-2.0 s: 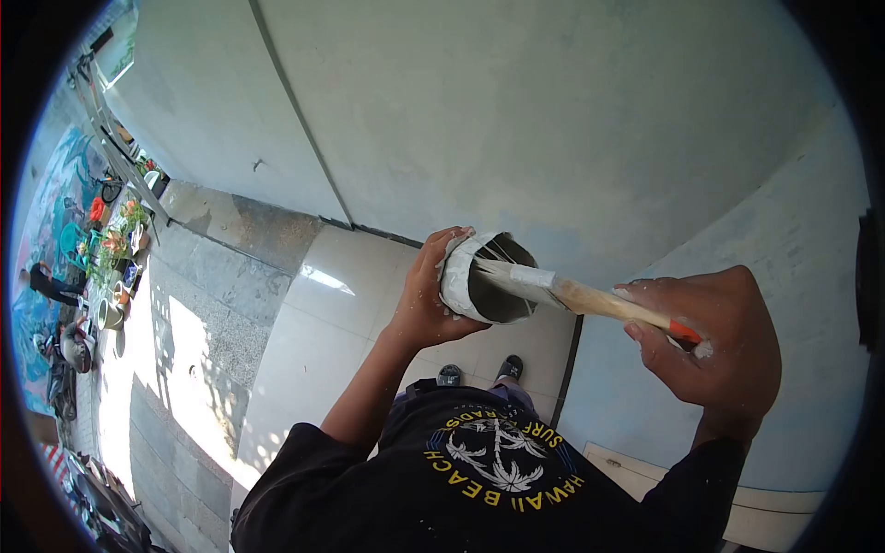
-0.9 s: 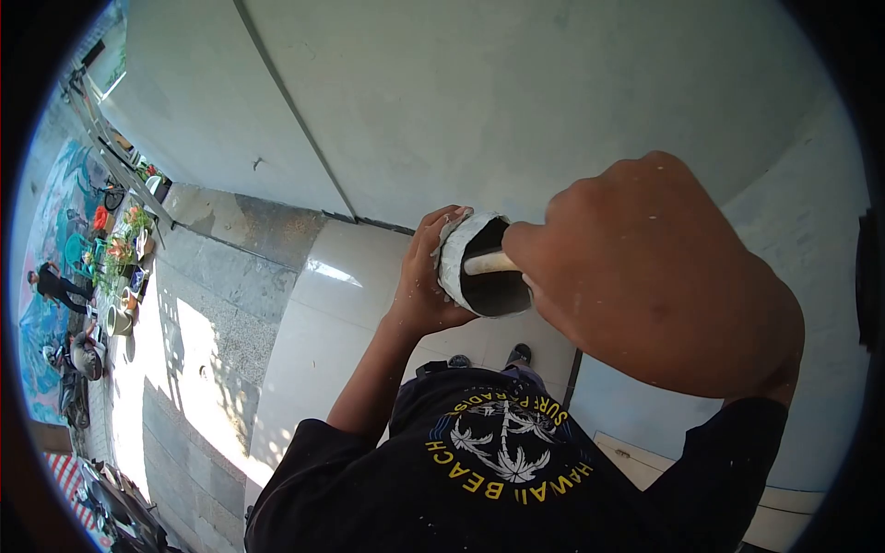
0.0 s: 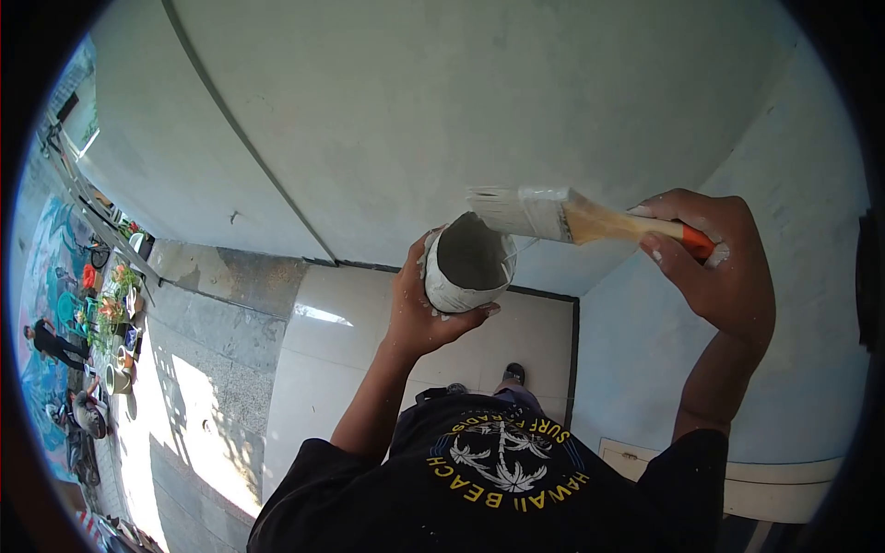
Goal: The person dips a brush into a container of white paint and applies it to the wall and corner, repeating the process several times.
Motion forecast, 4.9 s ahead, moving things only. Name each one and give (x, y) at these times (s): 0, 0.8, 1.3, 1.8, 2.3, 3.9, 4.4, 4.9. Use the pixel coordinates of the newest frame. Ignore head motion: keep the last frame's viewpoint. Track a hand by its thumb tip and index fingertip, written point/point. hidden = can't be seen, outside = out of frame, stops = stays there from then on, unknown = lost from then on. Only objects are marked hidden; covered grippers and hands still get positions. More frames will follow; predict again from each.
white plastic paint container: (469, 265) (502, 250) (527, 235) (533, 234) (500, 219) (333, 318) (413, 262) (437, 261)
wooden-handled paintbrush: (578, 218) (614, 270) (681, 168) (600, 268) (653, 171) (636, 185) (596, 240) (630, 193)
left hand: (491, 309)/(450, 230) (527, 277)/(494, 239) (549, 256)/(514, 224) (561, 254)/(518, 228) (529, 226)/(479, 218) (347, 314)/(327, 324) (434, 264)/(398, 260) (459, 265)/(422, 259)
right hand: (652, 247)/(647, 226) (614, 280)/(607, 282) (682, 179)/(672, 183) (601, 265)/(598, 274) (657, 182)/(647, 189) (636, 195)/(627, 204) (598, 237)/(592, 247) (631, 201)/(625, 213)

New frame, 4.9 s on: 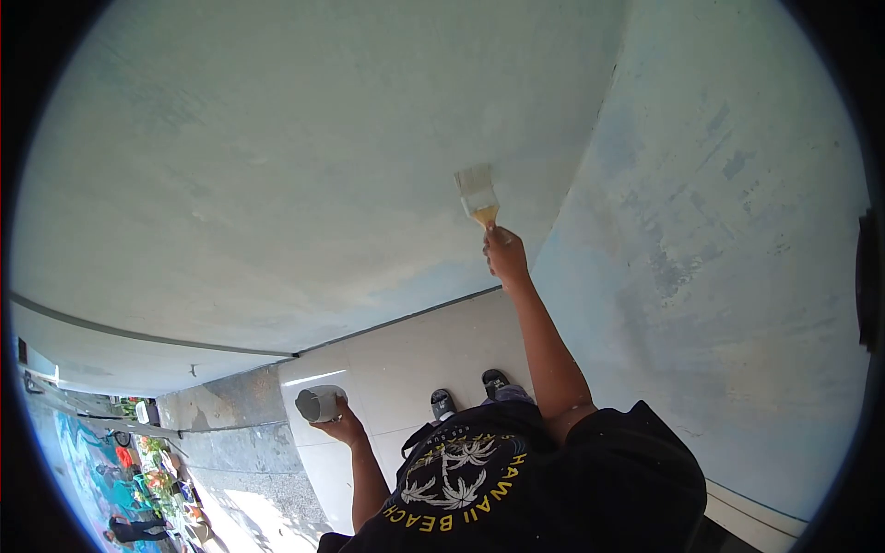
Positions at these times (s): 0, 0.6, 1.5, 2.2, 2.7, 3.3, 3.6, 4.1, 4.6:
white plastic paint container: (319, 404) (336, 419) (341, 417) (343, 417) (341, 419) (340, 421) (340, 427) (342, 422) (348, 438)
wooden-handled paintbrush: (484, 213) (524, 210) (516, 252) (509, 247) (514, 247) (502, 260) (496, 264) (492, 248) (488, 257)
left hand: (339, 397)/(307, 406) (356, 410)/(321, 424) stops
right hand: (490, 224)/(487, 245) (529, 223)/(525, 241) (520, 258)/(518, 277) (514, 255)/(513, 272) (519, 251)/(518, 270) (505, 264)/(504, 280) (500, 266)/(500, 284) (497, 253)/(499, 272) (494, 262)/(495, 281)

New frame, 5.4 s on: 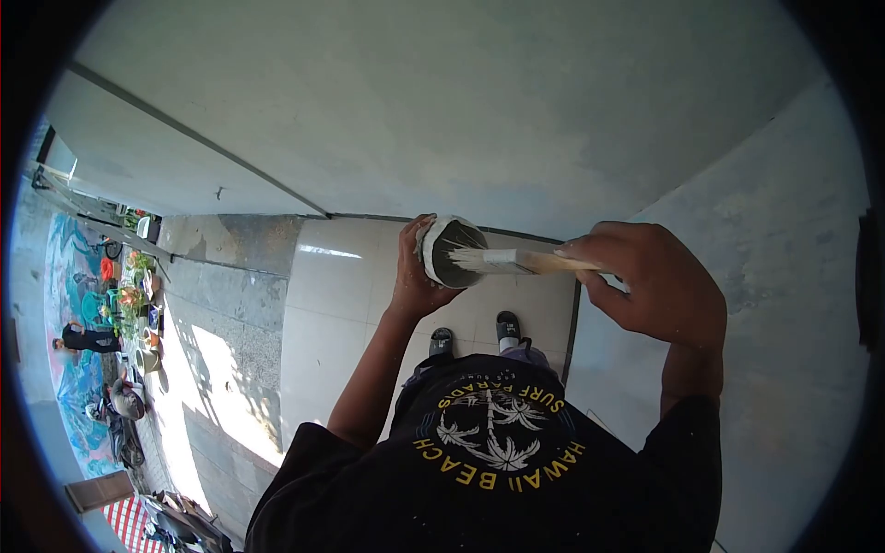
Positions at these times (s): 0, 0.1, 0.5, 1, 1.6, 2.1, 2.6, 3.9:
white plastic paint container: (451, 252) (442, 256) (382, 265) (361, 284) (359, 299) (357, 309) (351, 314) (325, 326)
wooden-handled paintbrush: (528, 261) (479, 262) (433, 281) (382, 302) (334, 322) (334, 338) hidden (300, 345)
left hand: (469, 273)/(428, 217) (458, 281)/(421, 220) (412, 303)/(381, 236) (385, 316)/(351, 250) (383, 331)/(349, 267) (382, 342)/(346, 274) (377, 348)/(337, 283) (352, 352)/(303, 298)
right hand: (599, 275)/(576, 252) (557, 285)/(539, 263) (418, 314)/(410, 291) (374, 331)/(376, 320) (363, 343)/(372, 334) (366, 357)/(378, 348) (363, 367)/(375, 359) (344, 399)/(343, 383)

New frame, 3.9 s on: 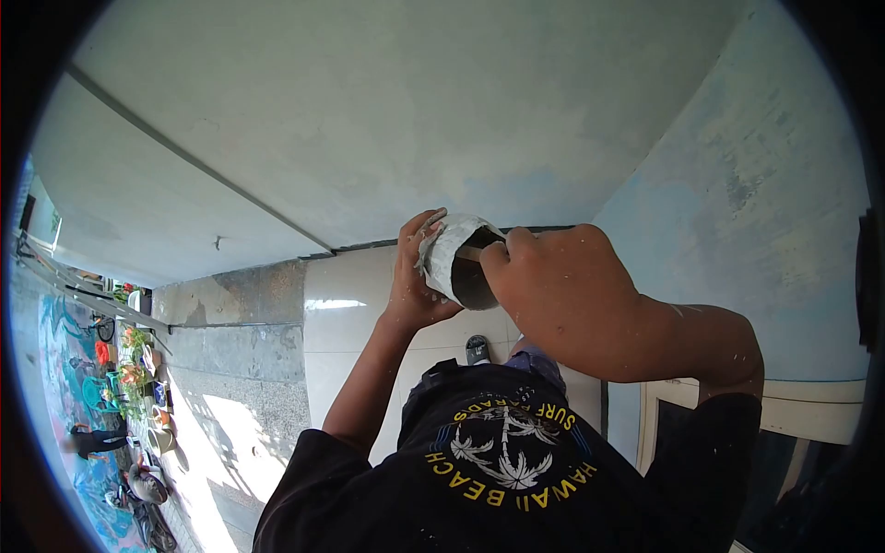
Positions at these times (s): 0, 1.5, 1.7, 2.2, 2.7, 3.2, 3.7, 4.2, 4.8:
white plastic paint container: (458, 259) (445, 238) (440, 236) (426, 225) (432, 199) (448, 196) (477, 187) (503, 171) (499, 199)
wooden-handled paintbrush: (466, 253) (459, 221) (452, 217) (445, 206) (458, 186) (537, 184) (620, 192) (616, 172) (591, 174)
left hand: (481, 290)/(440, 222) (471, 270)/(420, 203) (468, 269)/(415, 201) (452, 258)/(393, 193) (443, 237)/(414, 168) (461, 233)/(442, 167) (499, 219)/(445, 166) (534, 192)/(476, 162) (530, 209)/(473, 201)
right hand: (532, 296)/(529, 274) (521, 258)/(518, 229) (514, 256)/(510, 232) (498, 225)/(499, 208) (514, 182)/(518, 177) (593, 190)/(600, 187) (649, 205)/(635, 203) (629, 188)/(619, 186) (594, 179)/(591, 184)

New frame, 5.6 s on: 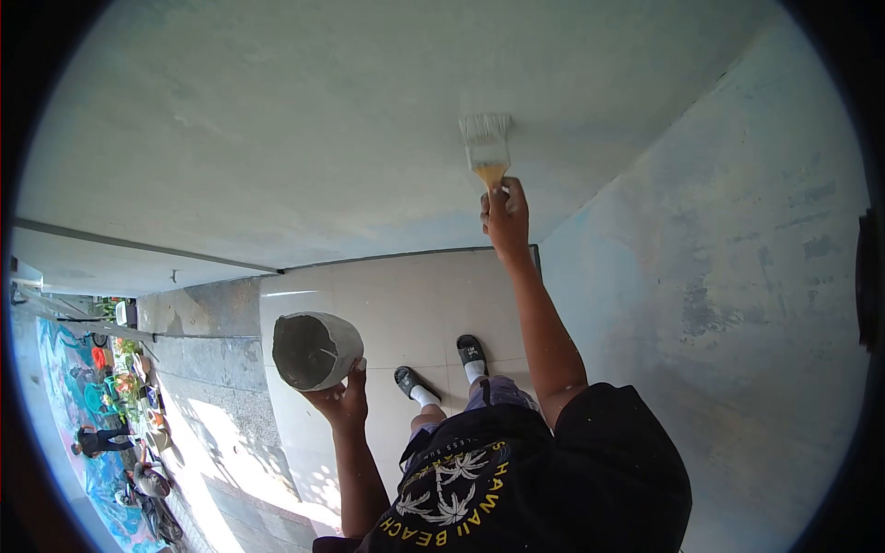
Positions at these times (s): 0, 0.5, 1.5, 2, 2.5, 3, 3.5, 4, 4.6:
white plastic paint container: (317, 350) (308, 364) (287, 367) (281, 356) (289, 360) (303, 335) (332, 340) (345, 358) (372, 377)
wooden-handled paintbrush: (491, 170) (489, 218) (469, 203) (479, 107) (498, 194) (544, 24) (480, 318) (336, 389) (376, 394)
left hand: (352, 363)/(290, 354) (340, 375)/(282, 369) (322, 375)/(261, 371) (316, 365)/(251, 359) (323, 373)/(258, 364) (343, 348)/(270, 329) (366, 360)/(287, 321) (391, 379)/(318, 331) (405, 391)/(332, 362)
right hand: (493, 191)/(490, 192) (494, 227)/(491, 233) (475, 211)/(473, 223) (479, 135)/(474, 147) (503, 200)/(500, 215) (555, 66)/(534, 85) (511, 340)/(495, 307) (425, 411)/(413, 401) (397, 386)/(422, 369)

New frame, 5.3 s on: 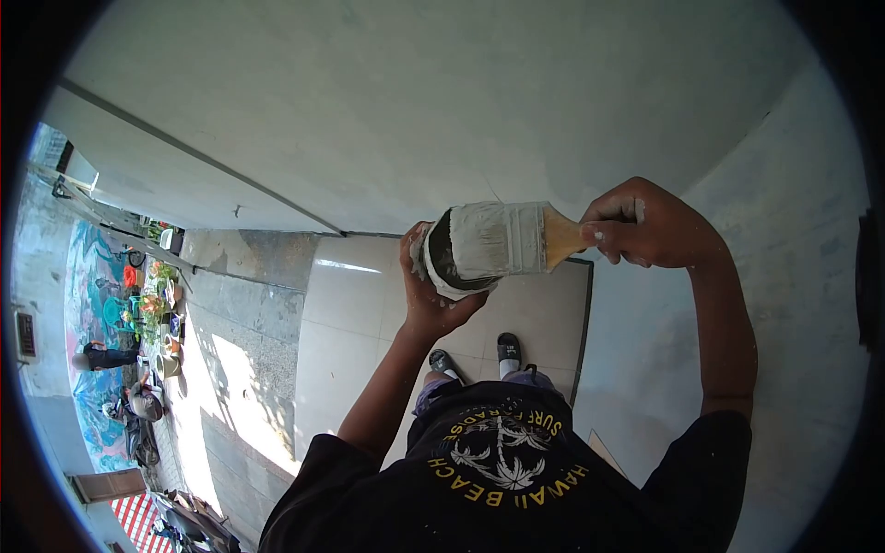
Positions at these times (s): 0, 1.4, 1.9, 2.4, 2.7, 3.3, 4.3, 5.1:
white plastic paint container: (449, 257) (332, 347) (335, 380) (343, 398) (345, 396) (329, 380) hidden hidden
wooden-handled paintbrush: (553, 236) (568, 217) (510, 270) (470, 289) (459, 291) (464, 250) (595, 162) hidden
left hand: (486, 286)/(422, 227) (338, 343)/(322, 347) (338, 367)/(332, 384) (340, 387)/(340, 398) (347, 383)/(346, 398) (366, 376)/(374, 381) (415, 259)/(417, 267) (440, 193)/(437, 202)
right hand: (587, 235)/(591, 249) (570, 234)/(562, 229) (510, 283)/(506, 275) (471, 297)/(470, 293) (461, 301)/(458, 296) (464, 265)/(461, 260) (600, 182)/(584, 182) unknown

